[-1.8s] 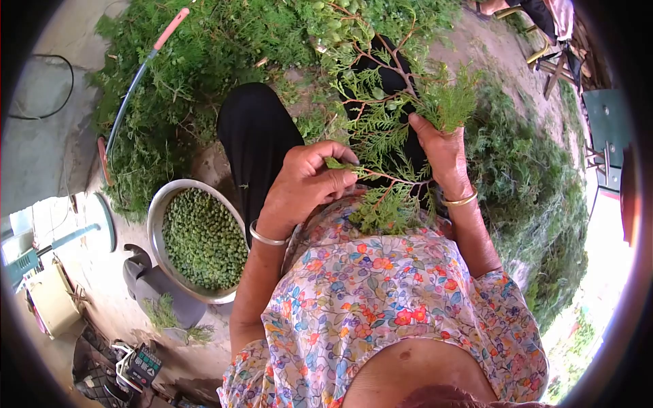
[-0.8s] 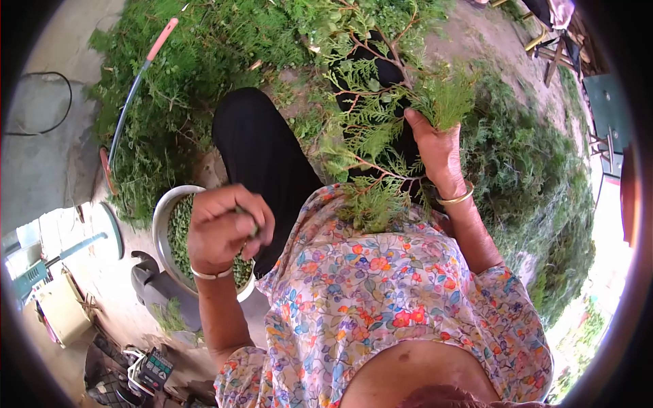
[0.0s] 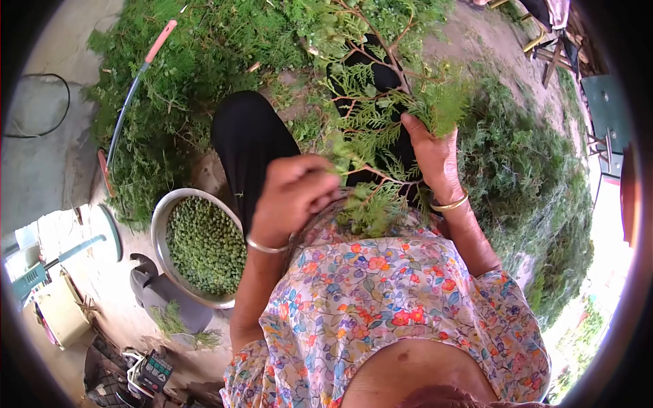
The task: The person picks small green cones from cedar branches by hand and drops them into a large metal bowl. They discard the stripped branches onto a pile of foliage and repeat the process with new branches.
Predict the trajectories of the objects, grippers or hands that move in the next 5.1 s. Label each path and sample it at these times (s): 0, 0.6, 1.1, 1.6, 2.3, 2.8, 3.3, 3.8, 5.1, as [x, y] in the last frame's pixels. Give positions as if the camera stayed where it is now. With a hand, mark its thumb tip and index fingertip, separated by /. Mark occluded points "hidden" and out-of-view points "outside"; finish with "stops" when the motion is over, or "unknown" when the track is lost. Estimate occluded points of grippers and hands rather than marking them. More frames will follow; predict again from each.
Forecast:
handful of small green cones: hidden hidden [355, 110] [360, 114] [366, 120] hidden hidden hidden [186, 211]
left hand: [324, 172]/[323, 175] [371, 108]/[358, 101] [355, 96]/[353, 98] [365, 111]/[362, 105] [375, 102]/[381, 103] [396, 134]/[381, 122] [379, 115]/[379, 101] [380, 110]/[374, 105] [173, 206]/[178, 194]
right hand: [407, 117]/[412, 110] [412, 107]/[409, 117] [410, 108]/[409, 116] [403, 109]/[403, 121] [399, 113]/[400, 110] [400, 122]/[400, 119] [399, 120]/[399, 116] [397, 120]/[395, 114] [395, 117]/[400, 116]

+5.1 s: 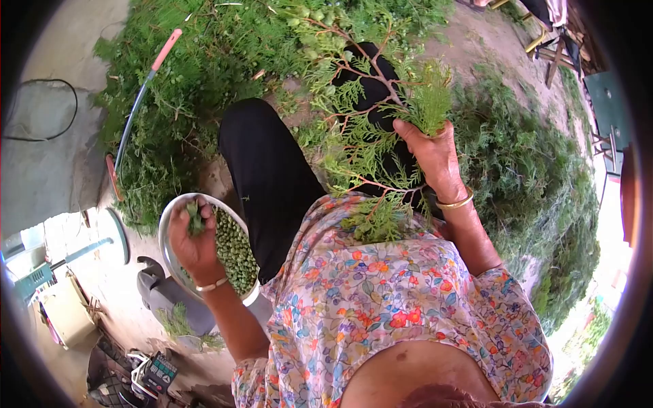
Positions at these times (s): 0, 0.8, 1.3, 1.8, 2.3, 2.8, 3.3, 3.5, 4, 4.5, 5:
cedar branch with green cones: [390, 114] [389, 120] [397, 118] [403, 113] [399, 112] stops
left hand: [182, 211]/[186, 200] [334, 115]/[322, 127] [283, 99]/[284, 102] [353, 201]/[356, 176] [364, 198]/[367, 169] [333, 188]/[335, 187] [188, 235]/[180, 227] [209, 239]/[193, 220] [321, 212]/[314, 207] [214, 246]/[202, 228] [355, 207]/[347, 196]
right hand: [396, 125]/[401, 124] [407, 137]/[409, 136] [414, 127]/[416, 129] [417, 112]/[420, 117] [415, 116]/[416, 115] [411, 112]/[417, 112] [417, 113]/[421, 114] [412, 113]/[416, 116] [404, 114]/[412, 117] [405, 115]/[414, 116] [406, 112]/[417, 114]

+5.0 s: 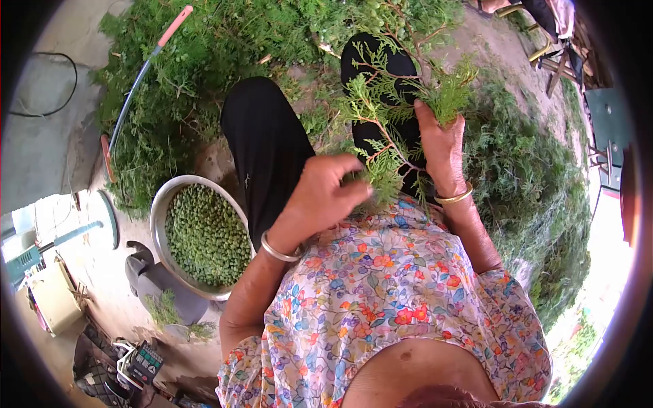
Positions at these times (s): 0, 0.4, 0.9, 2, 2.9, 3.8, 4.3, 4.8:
cedar branch with green cones: [410, 98] [407, 98] [407, 97] [407, 99] [409, 99] [422, 97] [385, 42] [264, 6]
left hand: [367, 191]/[358, 179] [370, 202]/[370, 184] [351, 209]/[354, 193] [369, 220]/[368, 203] [344, 238]/[352, 217] [194, 253]/[177, 248] [190, 162]/[187, 152] [221, 13]/outside
right hand: [419, 102]/[427, 106] [419, 104]/[426, 107] [416, 103]/[424, 103] [414, 102]/[431, 108] [417, 102]/[429, 98] [435, 100]/[439, 98] [405, 57]/[410, 61] [290, 42]/[311, 24]

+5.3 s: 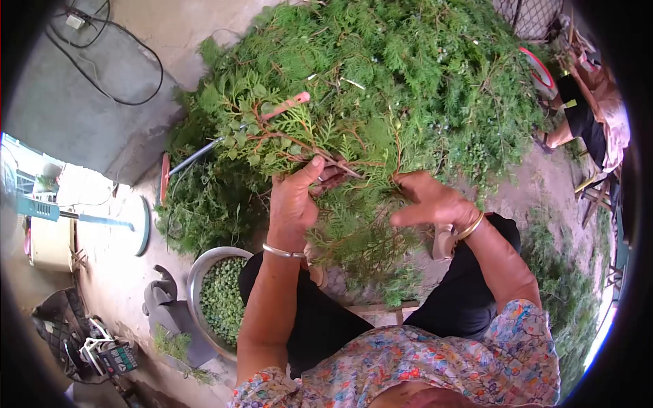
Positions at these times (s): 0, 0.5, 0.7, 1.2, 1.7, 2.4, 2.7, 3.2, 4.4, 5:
cedar branch with green cones: [349, 175] [365, 176] [365, 178] [382, 196] [385, 205] [386, 223] [392, 229] [395, 232] [399, 242] [396, 244]
handful of small green cones: hidden hidden hidden hidden hidden [356, 181] [363, 190] [364, 190] [359, 198] [289, 169]
left hand: [321, 160]/[320, 150] [344, 164]/[342, 156] [345, 163]/[346, 160] [360, 178]/[355, 195] [354, 164]/[361, 167] [366, 186]/[360, 177] [374, 204]/[372, 180] [372, 208]/[367, 174] [368, 207]/[368, 193] [285, 159]/[292, 157]
right hand: [391, 214]/[394, 188] [394, 148]/[385, 150] [397, 157]/[389, 150] [395, 156]/[390, 148] [388, 181]/[379, 171] [375, 207]/[380, 201] [385, 210]/[384, 207] [394, 214]/[392, 209] [388, 223]/[390, 218] [385, 225]/[388, 217]

